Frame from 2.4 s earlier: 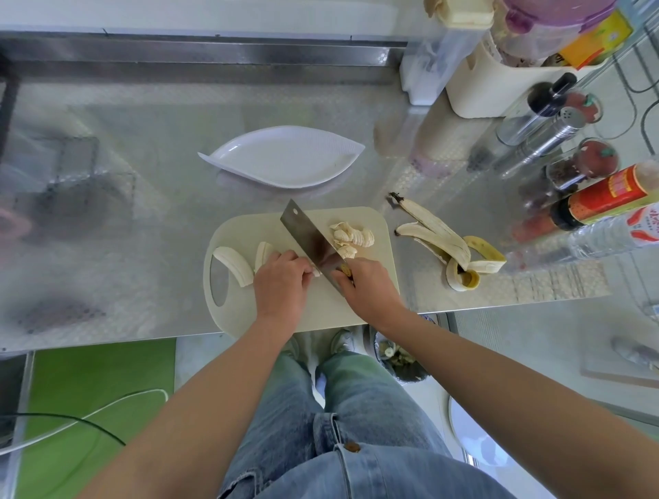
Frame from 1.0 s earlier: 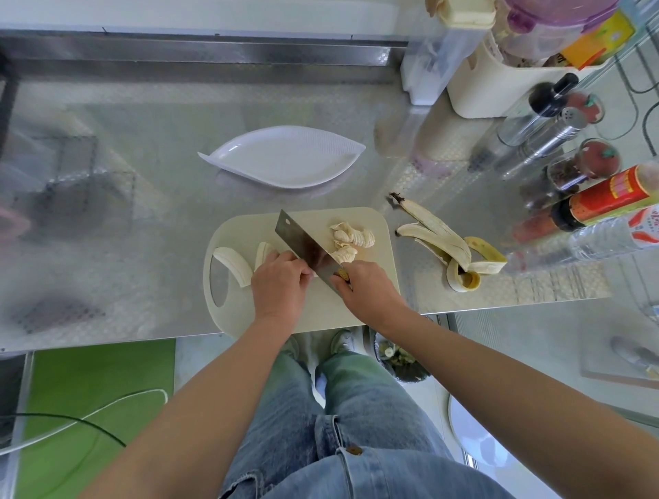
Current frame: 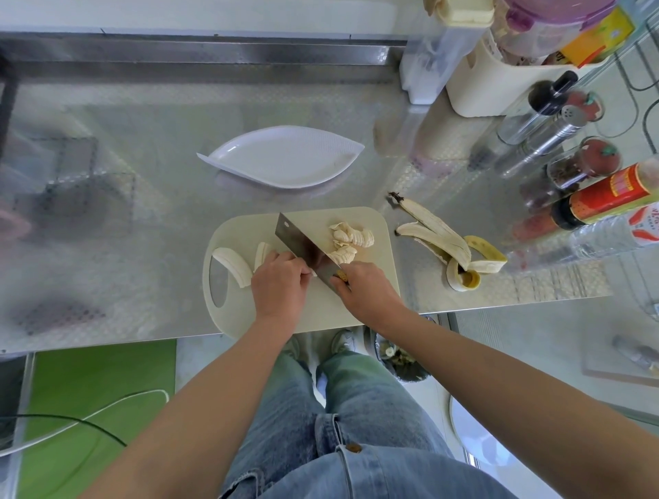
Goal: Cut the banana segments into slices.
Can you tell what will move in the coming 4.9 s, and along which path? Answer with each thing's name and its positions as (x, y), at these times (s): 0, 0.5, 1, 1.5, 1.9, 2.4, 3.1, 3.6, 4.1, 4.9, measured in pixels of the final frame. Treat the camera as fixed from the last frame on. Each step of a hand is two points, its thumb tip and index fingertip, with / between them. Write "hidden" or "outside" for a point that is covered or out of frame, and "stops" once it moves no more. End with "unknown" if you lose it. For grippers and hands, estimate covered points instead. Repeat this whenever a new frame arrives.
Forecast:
steel cleaver: (307, 248) (307, 243) (304, 247) (306, 244) (306, 248) (322, 241) (328, 261) (322, 243) (328, 227) (329, 249)
peeled banana segment: (262, 253) (262, 253) (262, 253) (262, 253) (262, 253) (268, 251) (269, 254) (269, 254) (277, 256) (320, 275)
left hand: (307, 276)/(304, 275) (305, 275)/(305, 275) (307, 276)/(305, 275) (306, 273)/(304, 275) (305, 273)/(304, 274) (282, 260)/(255, 245) (264, 260)/(257, 259) (264, 260)/(257, 253) (275, 264)/(267, 253) (315, 285)/(313, 272)
right hand: (333, 274)/(346, 286) (334, 270)/(349, 282) (331, 274)/(342, 283) (332, 271)/(347, 283) (332, 275)/(344, 286) (348, 262)/(365, 276) (360, 256)/(365, 251) (354, 241)/(367, 240) (356, 246)/(378, 258) (355, 270)/(372, 287)

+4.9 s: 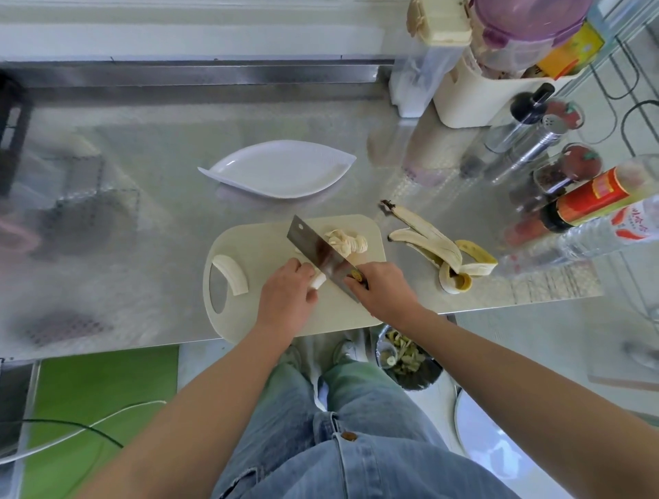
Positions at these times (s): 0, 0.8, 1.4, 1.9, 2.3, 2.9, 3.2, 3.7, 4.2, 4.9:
right hand: (349, 274)/(366, 290) (346, 276)/(363, 291) (346, 276)/(361, 290) (344, 282)/(358, 296) (344, 277)/(361, 292) (342, 282)/(357, 296) stops

